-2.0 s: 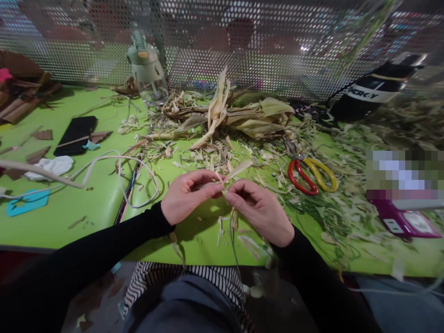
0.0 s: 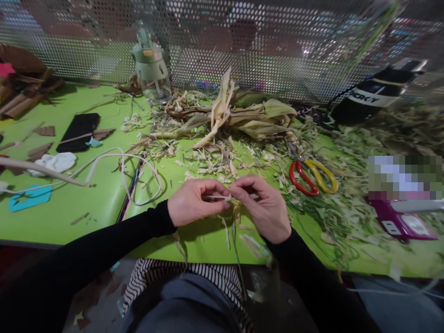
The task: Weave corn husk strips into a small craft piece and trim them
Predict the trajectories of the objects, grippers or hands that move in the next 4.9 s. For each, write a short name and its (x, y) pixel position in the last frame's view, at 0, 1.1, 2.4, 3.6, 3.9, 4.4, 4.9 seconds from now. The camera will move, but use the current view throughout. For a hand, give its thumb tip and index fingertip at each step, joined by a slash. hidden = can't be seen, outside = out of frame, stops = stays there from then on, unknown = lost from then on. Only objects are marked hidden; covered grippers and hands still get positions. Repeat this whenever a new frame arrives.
small woven corn husk piece: (224, 197) (227, 187) (226, 181) (224, 183) (229, 190) stops
left hand: (231, 208)/(227, 198) (227, 182)/(220, 183) (225, 183)/(223, 178) (227, 193)/(216, 191) (229, 198)/(219, 193) (228, 197)/(222, 192) (227, 192)/(224, 186)
right hand: (231, 188)/(232, 190) (233, 185)/(235, 176) (220, 195)/(223, 199) (213, 202)/(220, 171) (216, 202)/(216, 175) (229, 188)/(226, 181) (228, 185)/(229, 185)

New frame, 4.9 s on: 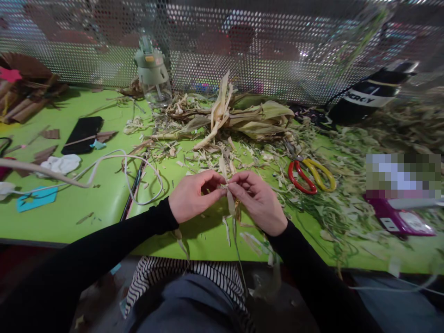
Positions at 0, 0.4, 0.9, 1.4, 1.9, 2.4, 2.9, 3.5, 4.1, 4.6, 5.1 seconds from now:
small woven corn husk piece: (227, 187) (226, 185) (190, 156) hidden hidden hidden hidden hidden (174, 143) (179, 150) (188, 179)
narrow pale corn husk strip: hidden hidden hidden hidden (271, 167) (253, 167) (280, 159) (280, 159) (280, 159) (280, 159) hidden
left hand: (227, 191)/(224, 185) (227, 189)/(223, 187) (199, 160)/(193, 156) (241, 206)/(232, 189) (256, 151)/(263, 156) (231, 159)/(240, 157) (223, 205)/(223, 203) (162, 137)/(166, 139) (174, 142)/(178, 141) (174, 145)/(176, 144) (183, 172)/(187, 173)
right hand: (228, 184)/(229, 184) (228, 183)/(230, 181) (279, 181)/(280, 182) (265, 132)/(263, 137) (316, 105)/(309, 111) (280, 173)/(269, 192) (291, 157)/(292, 150) (203, 146)/(209, 153) (173, 197)/(172, 178) (221, 170)/(216, 159) unknown

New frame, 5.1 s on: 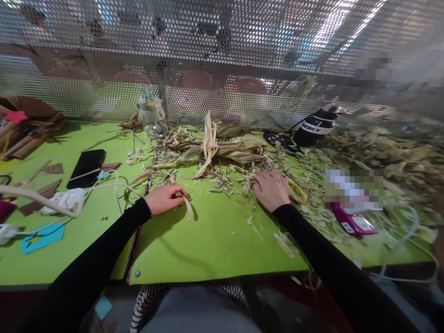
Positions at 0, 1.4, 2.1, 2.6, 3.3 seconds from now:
small woven corn husk piece: (187, 203) (198, 208) stops
bundle of dried corn husks: (228, 148) (218, 139) (239, 138) (249, 140) (242, 147)
left hand: (183, 198)/(186, 197) (193, 201)/(196, 201) stops

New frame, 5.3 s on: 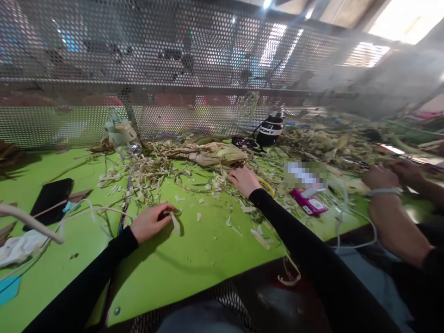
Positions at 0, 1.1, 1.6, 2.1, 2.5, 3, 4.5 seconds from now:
bundle of dried corn husks: (210, 154) (210, 154) (210, 154) (210, 154) (210, 154) (213, 159) (221, 154)
right hand: (228, 175)/(228, 180) (199, 228)/(196, 224) unknown

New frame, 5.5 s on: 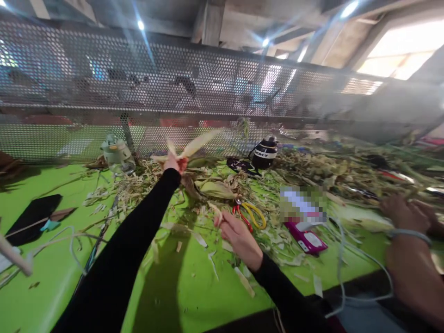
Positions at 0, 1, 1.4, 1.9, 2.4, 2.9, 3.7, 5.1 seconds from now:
red and yellow scissors: (247, 213) (243, 211) (256, 204) (266, 210) (273, 205) (269, 179) (234, 200) (307, 204)
wide pale corn husk strip: (216, 212) (195, 194) (194, 203) (190, 207) (177, 219) (254, 231) (224, 293) (231, 240)
clump of green husk shreds: hidden hidden hidden (257, 239) (257, 239) (257, 239) (257, 239) (278, 229)
left hand: (179, 149)/(193, 156) (198, 187)/(197, 187) (185, 199)/(188, 196) (182, 202)/(185, 198) (170, 213)/(172, 208) (250, 223)/(255, 222) (226, 284)/(227, 284) (228, 240)/(232, 239)
right hand: (218, 215)/(216, 219) (244, 218)/(246, 211) (256, 204)/(264, 212) (255, 226)/(262, 220) (258, 211)/(268, 206) (241, 193)/(256, 182) (227, 212)/(234, 203) (278, 206)/(296, 206)

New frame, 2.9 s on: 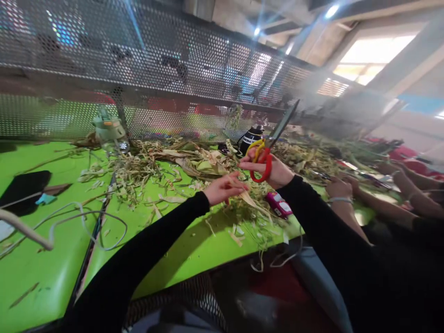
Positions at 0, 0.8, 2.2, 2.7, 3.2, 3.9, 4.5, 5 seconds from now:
red and yellow scissors: (265, 153) (230, 175) (287, 177) (294, 169) (292, 162) (267, 184) (244, 231) (272, 181)
wide pale corn husk strip: (246, 198) (220, 245) (223, 210) (225, 189) (204, 163) (196, 160) (188, 147) (205, 164)
clump of green husk shreds: (248, 205) (248, 205) (265, 196) (264, 184) (260, 180) (247, 193) hidden hidden
left hand: (244, 192)/(247, 192) (222, 238)/(222, 240) (222, 210)/(224, 210) (224, 198)/(220, 196) (214, 165)/(211, 162) (204, 162)/(199, 165) (197, 150)/(192, 153) (212, 164)/(208, 166)
right hand: (240, 165)/(253, 157) (223, 186)/(230, 178) (265, 180)/(279, 180) (267, 174)/(283, 173) (263, 173)/(275, 169) (256, 191)/(265, 190) (240, 238)/(246, 230) (251, 190)/(263, 189)

